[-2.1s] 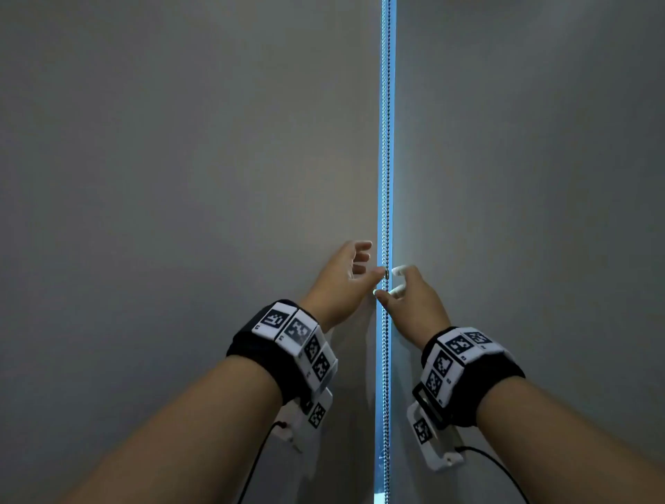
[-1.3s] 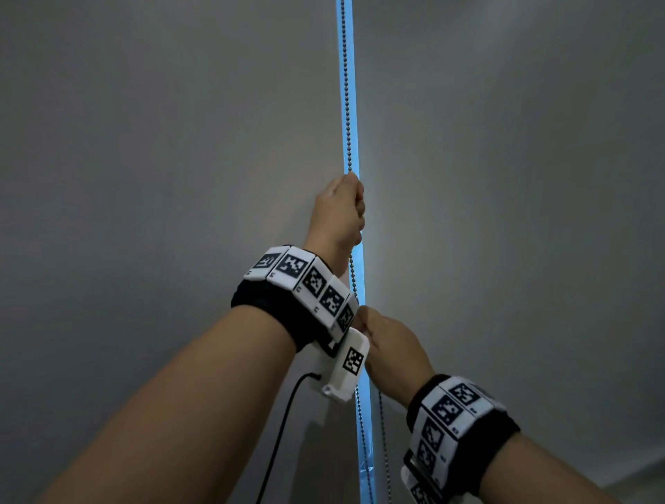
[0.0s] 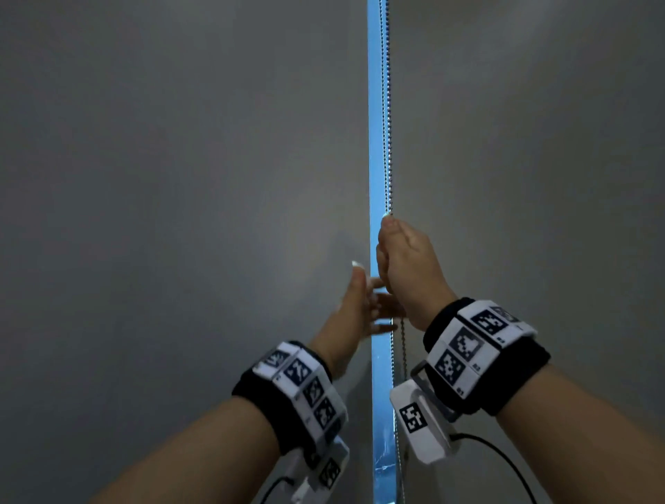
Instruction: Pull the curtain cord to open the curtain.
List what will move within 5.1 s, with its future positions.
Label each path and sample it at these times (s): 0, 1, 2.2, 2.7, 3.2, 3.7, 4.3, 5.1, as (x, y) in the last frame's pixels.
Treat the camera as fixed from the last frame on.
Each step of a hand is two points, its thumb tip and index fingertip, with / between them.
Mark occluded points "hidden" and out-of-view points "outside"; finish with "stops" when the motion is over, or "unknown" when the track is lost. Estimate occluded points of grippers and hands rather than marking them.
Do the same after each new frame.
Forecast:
silver beaded curtain cord: (390, 213) (381, 247) (394, 263) (387, 242) (413, 311) (399, 265) (391, 261) (393, 221)
gray roller blind: (185, 239) (187, 238) (197, 223) (192, 200) (188, 156) (193, 124) (193, 90) (210, 36)
left hand: (356, 262)/(403, 285) (383, 255)/(384, 282) (398, 169)/(409, 182) (385, 248)/(385, 280) (419, 361)/(417, 394) (379, 205)/(414, 225) (385, 212)/(376, 231) (366, 260)/(414, 289)
right hand: (385, 217)/(388, 247) (400, 300)/(382, 306) (378, 316)/(392, 348) (402, 285)/(384, 297) (403, 211)/(401, 243) (386, 287)/(390, 319) (397, 292)/(368, 310) (380, 224)/(380, 261)

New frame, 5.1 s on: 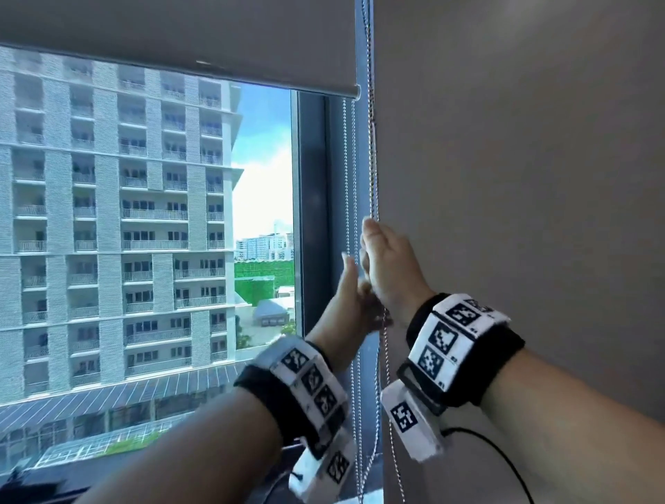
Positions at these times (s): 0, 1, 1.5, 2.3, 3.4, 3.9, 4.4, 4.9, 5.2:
silver beaded curtain cord: (374, 215) (361, 233) (366, 218) (360, 276) (376, 241) (367, 268) (361, 250) (378, 225) (376, 243)
left hand: (352, 253)/(400, 281) (365, 236)/(370, 255) (376, 310)/(404, 340) (363, 182)/(363, 205) (341, 241)/(386, 271) (365, 172)/(372, 191) (364, 258)/(365, 280) (388, 354)/(387, 382) (363, 245)/(393, 270)
right hand: (363, 218)/(364, 254) (377, 212)/(361, 226) (361, 218)/(366, 257) (354, 327)/(347, 345) (375, 246)/(366, 272) (366, 319)/(352, 333) (376, 259)/(352, 266) (378, 226)/(375, 263) (375, 250)/(365, 277)

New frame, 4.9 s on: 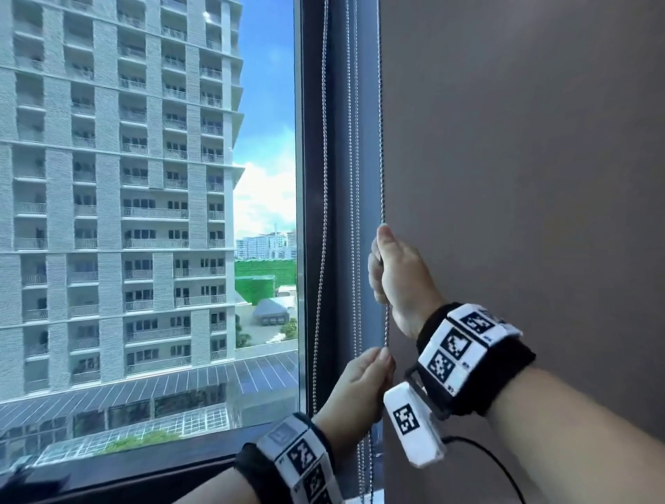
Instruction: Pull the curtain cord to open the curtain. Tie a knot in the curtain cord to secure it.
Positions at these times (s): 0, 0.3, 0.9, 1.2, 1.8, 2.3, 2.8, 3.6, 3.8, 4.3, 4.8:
silver beaded curtain cord: (383, 223) (381, 242) (367, 292) (368, 251) (393, 264) (394, 218) (391, 233) (384, 255) (381, 252) (385, 282) (381, 277)
left hand: (393, 353)/(391, 381) (369, 244)/(398, 269) (376, 217)/(376, 242) (372, 256)/(377, 284) (391, 269)/(402, 294) (347, 241)/(358, 247) (386, 277)/(388, 292) (389, 259)/(390, 282) (387, 256)/(395, 276) (388, 297)/(392, 313) (384, 285)/(373, 308)
right hand: (383, 224)/(381, 262) (380, 249)/(371, 276) (369, 350)/(354, 385) (394, 256)/(365, 273) (388, 190)/(389, 213) (389, 220)/(371, 227) (387, 234)/(385, 258) (380, 286)/(367, 303) (388, 280)/(388, 303) (392, 271)/(360, 254) (385, 280)/(419, 283)

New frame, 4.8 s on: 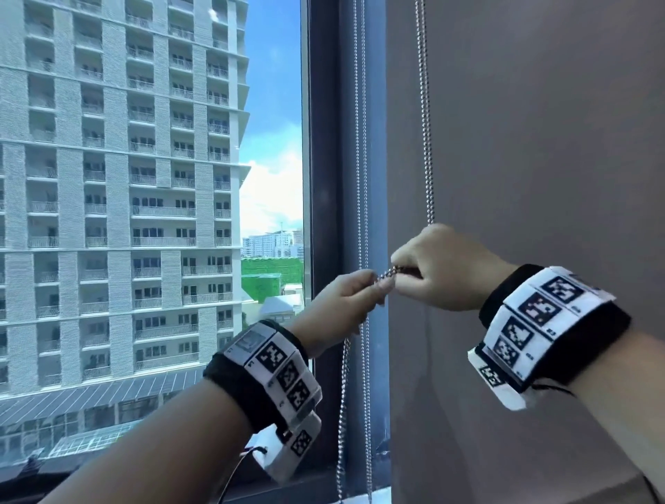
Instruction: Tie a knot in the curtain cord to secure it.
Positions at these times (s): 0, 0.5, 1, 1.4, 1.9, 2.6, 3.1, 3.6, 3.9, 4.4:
silver beaded curtain cord: (390, 272) (399, 216) (393, 198) (389, 226) (387, 231) (385, 228) (363, 228) (357, 242) (356, 246) (361, 248)
left hand: (392, 281)/(381, 304) (372, 247)/(388, 255) (389, 207)/(403, 213) (382, 203)/(389, 220) (383, 205)/(399, 217) (372, 225)/(367, 239) (348, 228)/(353, 238) (353, 242)/(359, 250) (352, 243)/(361, 244) (363, 251)/(386, 243)
right hand: (393, 275)/(428, 278) (417, 202)/(418, 231) (414, 207)/(413, 198) (412, 218)/(422, 210) (384, 213)/(379, 217) (399, 204)/(395, 223) (388, 271)/(383, 299) (369, 308)/(369, 339) (365, 310)/(361, 341) (358, 350)/(361, 375)

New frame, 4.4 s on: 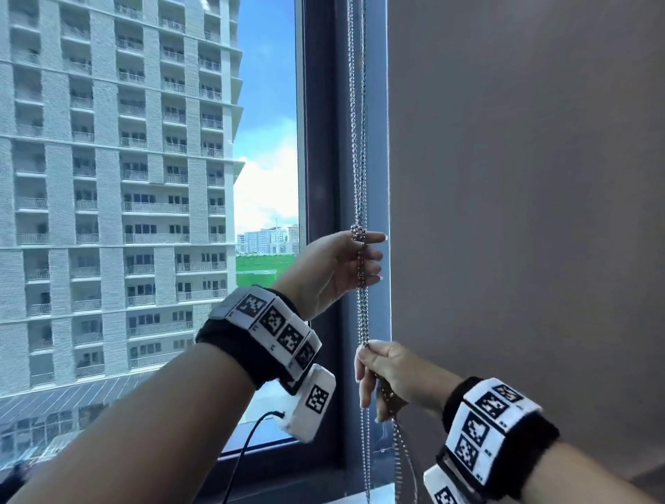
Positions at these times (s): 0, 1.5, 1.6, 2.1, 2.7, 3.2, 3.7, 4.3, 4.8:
silver beaded curtain cord: (359, 244) (374, 248) (372, 235) (375, 208) (378, 235) (372, 233) (370, 231) (367, 227) (344, 231)
left hand: (361, 247)/(385, 239) (360, 250)/(355, 267) (358, 240)/(354, 254) (342, 221)/(365, 219) (387, 210)/(389, 225) (369, 209)/(392, 225) (364, 220)/(374, 233) (354, 220)/(361, 231) (344, 232)/(346, 233)
right hand: (356, 349)/(359, 375) (356, 255)/(388, 269) (366, 232)/(391, 253) (409, 200)/(401, 195) (395, 225)/(389, 213) (371, 214)/(363, 225) (372, 217)/(369, 227) (382, 211)/(384, 218) (352, 289)/(354, 315)

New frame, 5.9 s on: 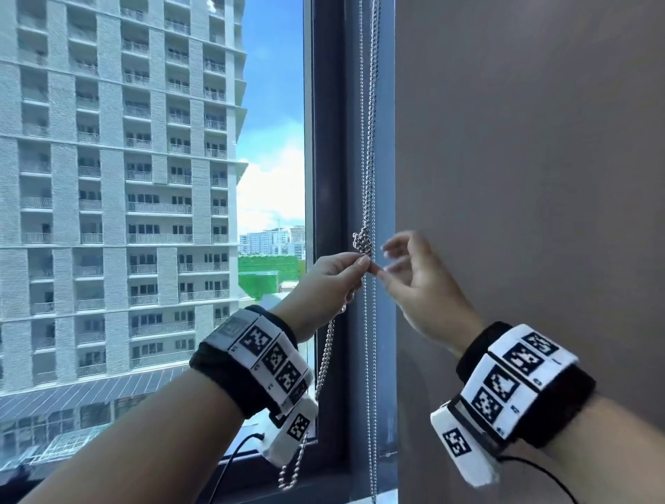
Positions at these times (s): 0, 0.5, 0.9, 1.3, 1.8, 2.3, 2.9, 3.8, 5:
silver beaded curtain cord: (363, 244) (376, 235) (399, 193) (407, 151) (393, 157) (381, 183) (383, 190) (376, 200) (365, 222)
left hand: (366, 260)/(381, 277) (373, 260)/(388, 261) (372, 212)/(380, 223) (373, 180)/(384, 184) (388, 159)/(403, 170) (373, 159)/(380, 177) (379, 170)/(403, 182) (368, 188)/(367, 194) (363, 237)/(371, 264)
right hand: (379, 271)/(382, 254) (382, 255)/(377, 232) (388, 201)/(398, 196) (402, 152)/(408, 154) (403, 154)/(395, 150) (403, 178)/(413, 167) (380, 174)/(373, 177) (394, 228)/(386, 250) (392, 253)/(382, 231)

